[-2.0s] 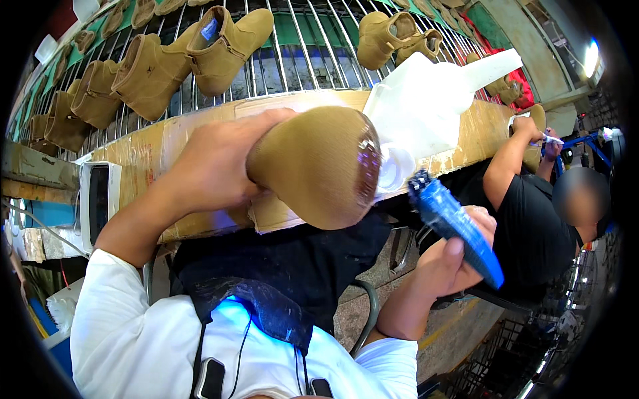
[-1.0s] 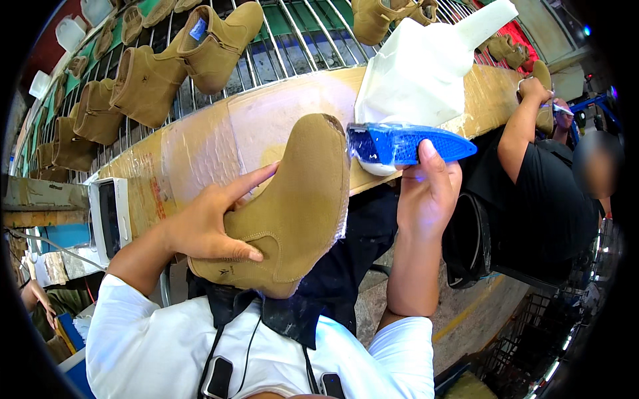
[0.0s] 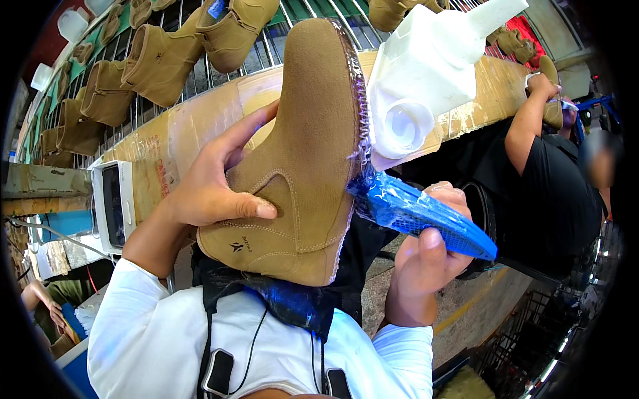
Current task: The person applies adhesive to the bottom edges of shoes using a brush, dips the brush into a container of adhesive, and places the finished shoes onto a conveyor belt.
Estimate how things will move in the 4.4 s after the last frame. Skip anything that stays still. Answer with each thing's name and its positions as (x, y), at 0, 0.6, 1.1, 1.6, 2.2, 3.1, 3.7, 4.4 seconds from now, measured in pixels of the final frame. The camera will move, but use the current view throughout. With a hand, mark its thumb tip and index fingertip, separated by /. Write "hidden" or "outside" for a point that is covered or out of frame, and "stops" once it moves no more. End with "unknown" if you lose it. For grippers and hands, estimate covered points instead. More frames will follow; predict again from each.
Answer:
blue adhesive brush: (421, 214) (397, 251) (411, 230) (409, 135) (393, 179) (412, 275) (411, 276) (431, 210)
tan suede boot: (295, 175) (280, 182) (280, 191) (281, 184) (273, 189) (256, 196) (247, 198) (228, 179)
left hand: (283, 217)/(280, 105) (265, 186)/(281, 105) (271, 186)/(286, 115) (265, 165)/(278, 120) (258, 156)/(269, 122) (222, 128)/(260, 124) (217, 155)/(270, 144) (212, 180)/(272, 170)
right hand: (425, 239)/(423, 208) (387, 268)/(406, 235) (390, 233)/(409, 205) (410, 138)/(414, 128) (397, 187)/(399, 164) (402, 286)/(424, 262) (395, 280)/(424, 272) (416, 235)/(431, 184)

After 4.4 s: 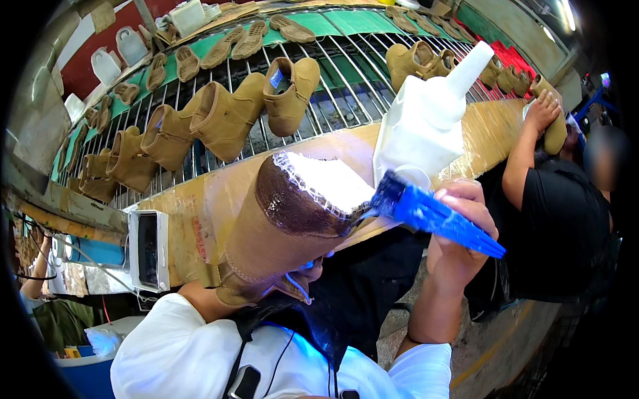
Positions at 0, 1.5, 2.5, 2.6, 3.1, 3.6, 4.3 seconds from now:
blue adhesive brush: (436, 216) (470, 211) (464, 212) (466, 210) (421, 203) (437, 210) (426, 189)
tan suede boot: (290, 224) (371, 82) stops
tan suede boot: (226, 118) (226, 118) (233, 112) (233, 114) (219, 213) (208, 243) (210, 262)
left hand: (281, 222)/(327, 216) (298, 69)/(269, 35) (221, 125)/(207, 121) (223, 117)/(211, 113) (193, 249)/(179, 253) (250, 180)/(254, 136) (189, 250)/(208, 232)
right hand: (430, 233)/(434, 202) (481, 217)/(477, 203) (476, 224)/(469, 216) (476, 222)/(473, 212) (416, 210)/(423, 196) (426, 216)/(432, 208) (418, 196)/(422, 190)

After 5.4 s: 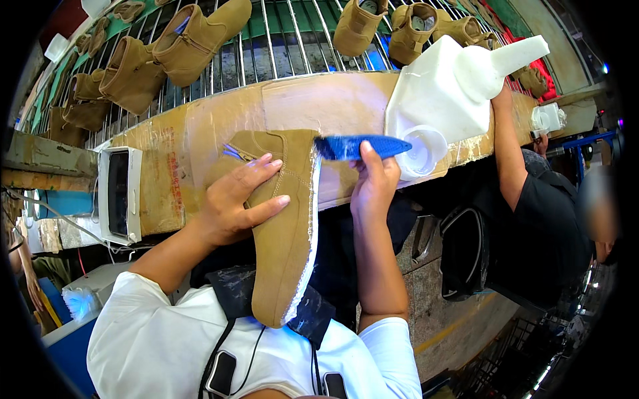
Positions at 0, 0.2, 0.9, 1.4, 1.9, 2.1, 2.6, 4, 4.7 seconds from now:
blue adhesive brush: (361, 148) (360, 144) (361, 197) (370, 207) (373, 293) (384, 251) (389, 298) (477, 236) (429, 166)
tan suede boot: (280, 211) (278, 211) (278, 209) (278, 209) (278, 211) (281, 215) (300, 214) (367, 152) (295, 133)
left hand: (274, 210)/(287, 198) (274, 211)/(290, 203) (273, 212)/(290, 205) (275, 210)/(292, 202) (277, 209)/(296, 195) (279, 205)/(304, 188) (279, 190)/(312, 160) (298, 153)/(338, 100) (260, 176)/(259, 103)
right hand: (367, 144)/(362, 145) (362, 142)/(361, 144) (358, 202)/(358, 190) (367, 216)/(368, 206) (366, 299)/(367, 273) (380, 267)/(384, 242) (367, 301)/(398, 297) (463, 267)/(487, 228) (433, 176)/(436, 158)

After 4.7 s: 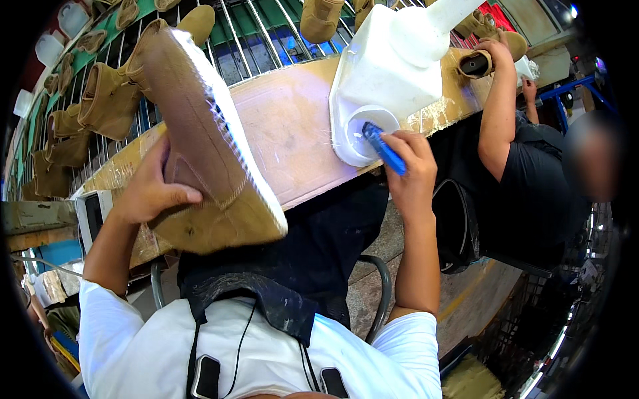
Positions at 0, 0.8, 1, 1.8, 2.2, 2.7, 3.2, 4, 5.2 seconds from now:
blue adhesive brush: (383, 148) (374, 134) (379, 173) (358, 250) (369, 261) (407, 182) (390, 155) (363, 236) (390, 271)
tan suede boot: (210, 155) (258, 209) (255, 207) (245, 206) (240, 209) (241, 212) (229, 207) (227, 206) (214, 233)
left hand: (199, 198)/(193, 124) (244, 270)/(253, 178) (242, 268)/(249, 173) (237, 243)/(255, 158) (227, 229)/(251, 160) (229, 221)/(248, 164) (207, 194)/(229, 162) (203, 175)/(229, 155) (251, 236)/(280, 181)
right hand: (390, 157)/(389, 137) (392, 132)/(391, 108) (397, 190)/(395, 154) (353, 273)/(365, 236) (358, 283)/(368, 243) (398, 183)/(408, 167) (386, 159)/(392, 148) (362, 257)/(365, 225) (376, 289)/(395, 264)

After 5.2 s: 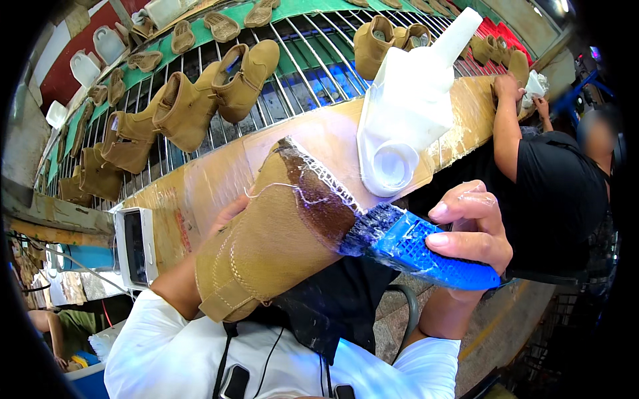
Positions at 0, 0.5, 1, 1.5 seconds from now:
blue adhesive brush: (421, 249) (402, 240) (375, 264) (369, 162)
tan suede boot: (280, 229) (255, 232) (253, 229) (266, 250)
left hand: (314, 228)/(333, 192) (336, 244)/(334, 193) (325, 235)/(322, 177) (328, 218)/(326, 155)
right hand: (412, 269)/(424, 240) (403, 257)/(398, 222) (366, 268)/(384, 253) (365, 176)/(369, 166)

